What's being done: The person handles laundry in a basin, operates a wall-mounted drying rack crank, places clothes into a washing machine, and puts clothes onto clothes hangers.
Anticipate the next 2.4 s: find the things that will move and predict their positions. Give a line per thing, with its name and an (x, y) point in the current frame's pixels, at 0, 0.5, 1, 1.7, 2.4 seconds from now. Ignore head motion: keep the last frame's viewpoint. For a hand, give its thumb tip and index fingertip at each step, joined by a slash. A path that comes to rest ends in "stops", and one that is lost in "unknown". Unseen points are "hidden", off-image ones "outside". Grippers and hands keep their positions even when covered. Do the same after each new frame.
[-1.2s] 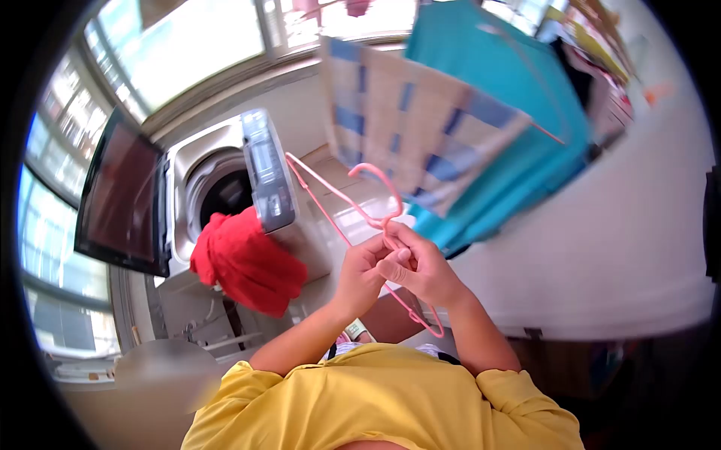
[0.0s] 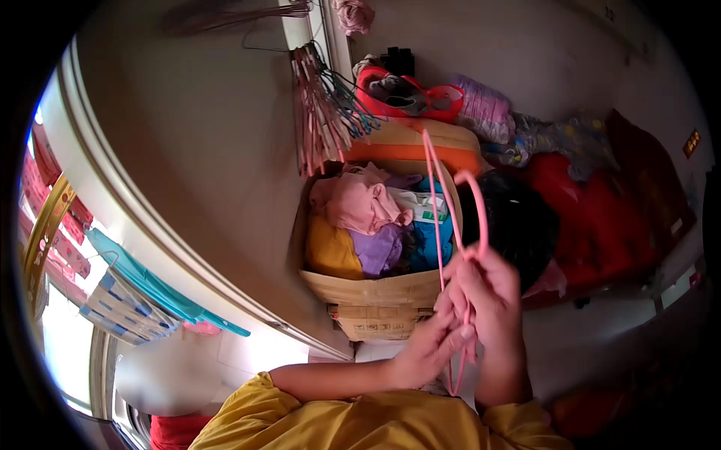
pink plastic clothes hanger: (455, 250) (462, 108) (409, 65) (357, 70) (371, 68)
left hand: (462, 321)/(471, 319) (452, 130)/(462, 137) (399, 75)/(404, 73) (345, 58)/(348, 58) (385, 116)/(370, 104)
right hand: (452, 258)/(443, 274) (449, 106)/(433, 107) (391, 57)/(384, 66) (336, 59)/(331, 62) (390, 111)/(382, 93)

